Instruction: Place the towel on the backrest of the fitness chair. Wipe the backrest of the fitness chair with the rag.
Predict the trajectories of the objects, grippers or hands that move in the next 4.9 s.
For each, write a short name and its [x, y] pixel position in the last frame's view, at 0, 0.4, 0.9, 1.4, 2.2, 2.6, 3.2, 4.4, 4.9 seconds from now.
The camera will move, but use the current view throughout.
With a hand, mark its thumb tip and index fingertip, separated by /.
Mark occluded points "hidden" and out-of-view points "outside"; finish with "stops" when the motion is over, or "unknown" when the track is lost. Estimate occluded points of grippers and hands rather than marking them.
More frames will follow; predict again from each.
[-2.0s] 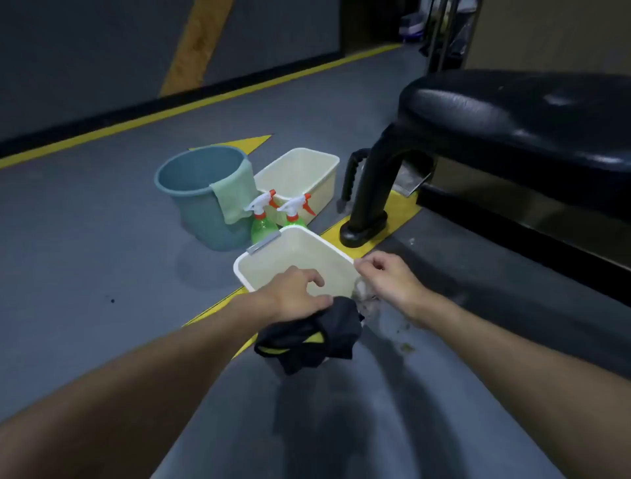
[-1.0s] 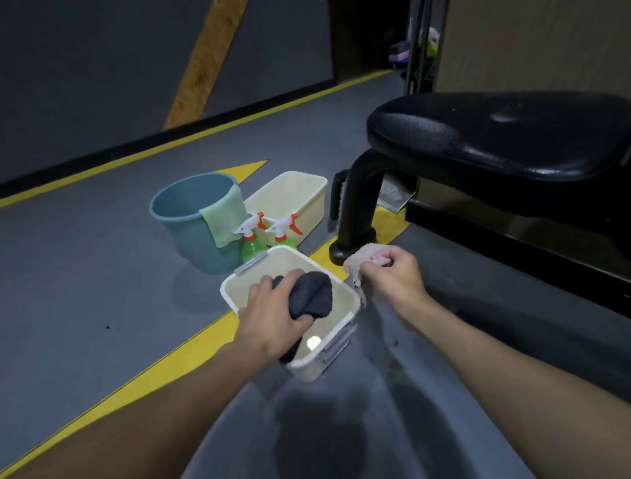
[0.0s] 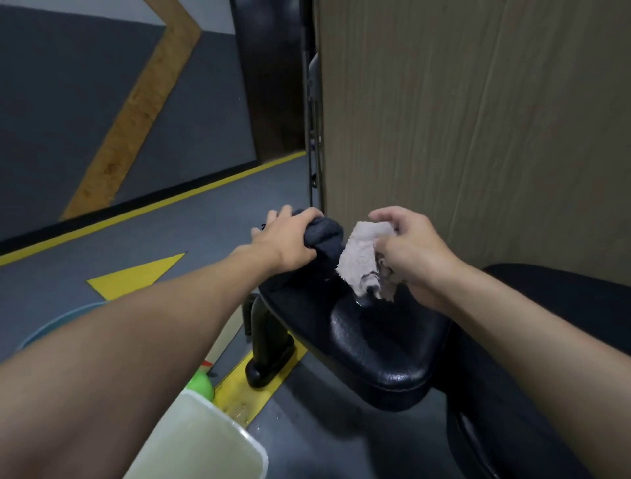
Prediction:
dark towel with yellow stripe: [314, 242] [298, 262] [298, 266] [297, 262] stops
small pale pink rag: [366, 259] [350, 260] [330, 285] [350, 270] [343, 304] [386, 256] [360, 306] [395, 323] [432, 258]
left hand: [314, 249]/[322, 218] [323, 238]/[305, 232] [323, 244]/[326, 222] [316, 247]/[318, 224] [323, 259]/[330, 228] [328, 263]/[338, 234] [337, 272]/[357, 254] [341, 276]/[348, 261] [332, 275]/[341, 255]
right hand: [381, 245]/[365, 220] [364, 251]/[344, 230] [317, 300]/[341, 283] [328, 270]/[341, 251] [317, 319]/[330, 295] [360, 255]/[367, 243] [329, 320]/[345, 290] [363, 337]/[382, 298] [405, 251]/[419, 248]

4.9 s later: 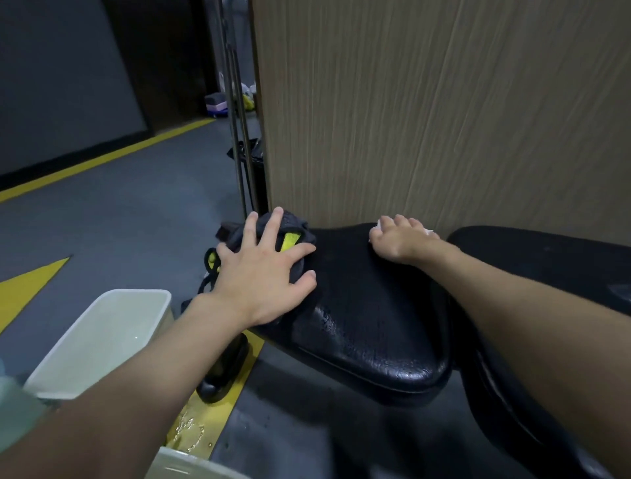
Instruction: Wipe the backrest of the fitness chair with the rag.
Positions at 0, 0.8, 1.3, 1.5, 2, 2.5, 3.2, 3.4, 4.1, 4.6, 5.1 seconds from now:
small pale pink rag: [402, 231] [412, 250] [399, 288] [364, 299] [371, 353] [417, 307] [410, 266] [392, 252] [344, 213] [416, 211] [509, 297]
left hand: [313, 268]/[314, 241] [298, 254]/[298, 214] [295, 237]/[306, 223] [294, 236]/[305, 223] [301, 240]/[313, 228] [344, 266]/[335, 242] [347, 265]/[336, 239] [359, 284]/[337, 235] [356, 284]/[332, 246] [398, 268]/[391, 232] [452, 291]/[438, 287]
right hand: [378, 228]/[385, 222] [381, 253]/[391, 234] [374, 301]/[379, 262] [328, 313]/[340, 267] [371, 420]/[349, 354] [396, 316]/[430, 297] [377, 271]/[421, 257] [379, 226]/[397, 230] [322, 222]/[313, 218] [425, 216]/[410, 216] [509, 307]/[483, 283]

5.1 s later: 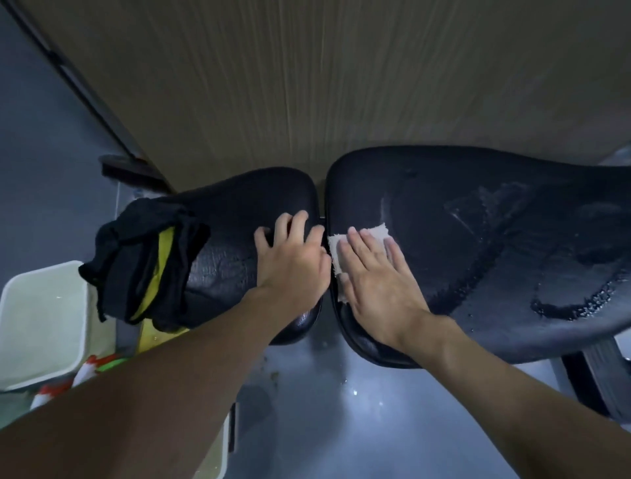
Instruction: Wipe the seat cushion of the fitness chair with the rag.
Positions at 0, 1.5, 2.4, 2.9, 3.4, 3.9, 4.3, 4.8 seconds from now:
small pale pink rag: [357, 253] [378, 320] [376, 165] [403, 312] [388, 192] [393, 185] [419, 321] [452, 313]
left hand: [318, 252]/[314, 239] [332, 259]/[333, 236] [345, 257]/[341, 229] [350, 267]/[350, 237] [368, 289]/[355, 238] [369, 289]/[357, 240] [367, 285]/[356, 241] [379, 281]/[383, 249]
right hand: [350, 272]/[345, 235] [371, 348]/[362, 305] [360, 176]/[361, 152] [397, 340]/[375, 280] [372, 204]/[372, 173] [378, 195]/[375, 167] [413, 348]/[394, 291] [465, 286]/[472, 297]

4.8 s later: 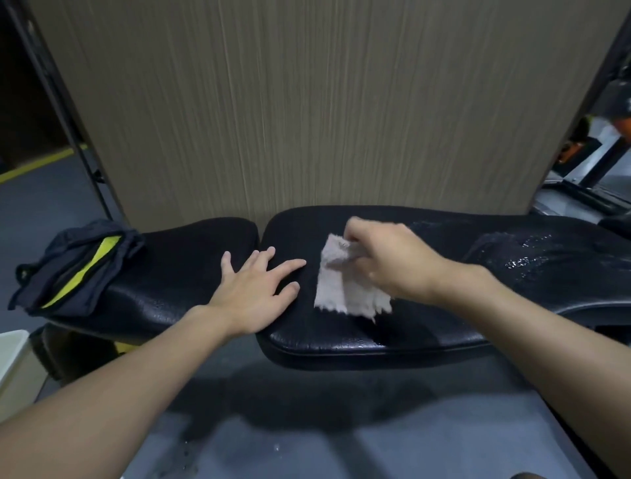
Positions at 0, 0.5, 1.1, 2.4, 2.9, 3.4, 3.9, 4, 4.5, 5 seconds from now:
small pale pink rag: [348, 279] [362, 307] [351, 211] [369, 261] [373, 209] [392, 280] [398, 293] [397, 275] [391, 213] [401, 250]
left hand: [297, 280]/[304, 258] [301, 275]/[309, 252] [320, 268]/[320, 244] [354, 287]/[336, 251] [361, 297]/[343, 250] [364, 296]/[343, 249] [366, 287]/[358, 251] [373, 283]/[360, 251] [398, 289]/[372, 250] [392, 283]/[370, 252]
right hand: [357, 255]/[355, 252] [341, 317]/[335, 285] [334, 218]/[338, 220] [357, 265]/[352, 244] [362, 209]/[362, 208] [382, 287]/[373, 265] [392, 300]/[382, 272] [388, 283]/[380, 257] [379, 218]/[377, 210] [395, 255]/[387, 240]

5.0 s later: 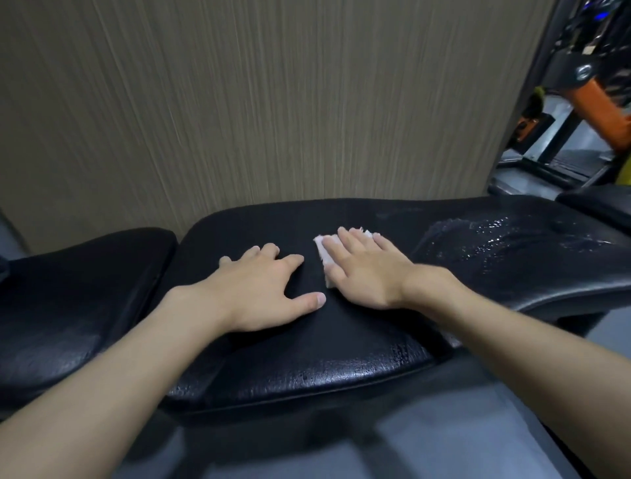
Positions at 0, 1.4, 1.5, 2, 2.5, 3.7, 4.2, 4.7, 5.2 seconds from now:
small pale pink rag: [339, 251] [358, 210] [363, 222] [412, 321] [382, 222] [436, 265] [422, 207] [502, 272] [450, 216]
left hand: [321, 295]/[302, 257] [384, 287]/[370, 248] [384, 289]/[369, 252] [374, 285]/[359, 255] [396, 294]/[371, 254] [431, 290]/[406, 248] [464, 289]/[436, 246] [486, 278]/[436, 245] [485, 274]/[450, 237]
right hand: [329, 259]/[325, 240] [350, 214]/[350, 199] [355, 227]/[351, 212] [414, 336]/[390, 284] [376, 225]/[370, 214] [439, 263]/[418, 240] [416, 205]/[411, 196] [519, 287]/[472, 260] [447, 220]/[433, 205]

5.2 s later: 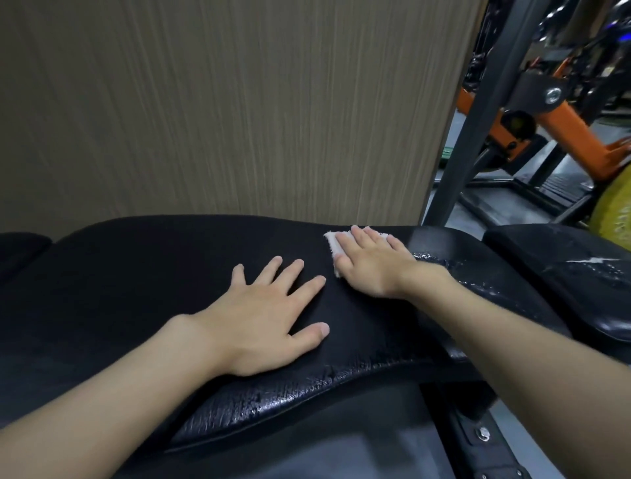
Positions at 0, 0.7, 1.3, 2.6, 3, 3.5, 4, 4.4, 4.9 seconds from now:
small pale pink rag: [350, 247] [391, 321] [377, 235] [409, 236] [464, 303] [428, 240] [487, 280] [461, 257] [437, 229]
left hand: [326, 327]/[323, 274] [343, 331]/[335, 273] [368, 328]/[359, 274] [428, 328]/[398, 268] [427, 329]/[398, 266] [430, 328]/[402, 266] [434, 326]/[403, 264] [433, 327]/[403, 264] [403, 309]/[388, 261]
right hand: [340, 252]/[338, 232] [390, 342]/[372, 290] [366, 236]/[365, 221] [400, 236]/[396, 222] [471, 319]/[435, 280] [421, 238]/[417, 224] [483, 286]/[466, 260] [456, 264]/[449, 242] [432, 236]/[433, 220]

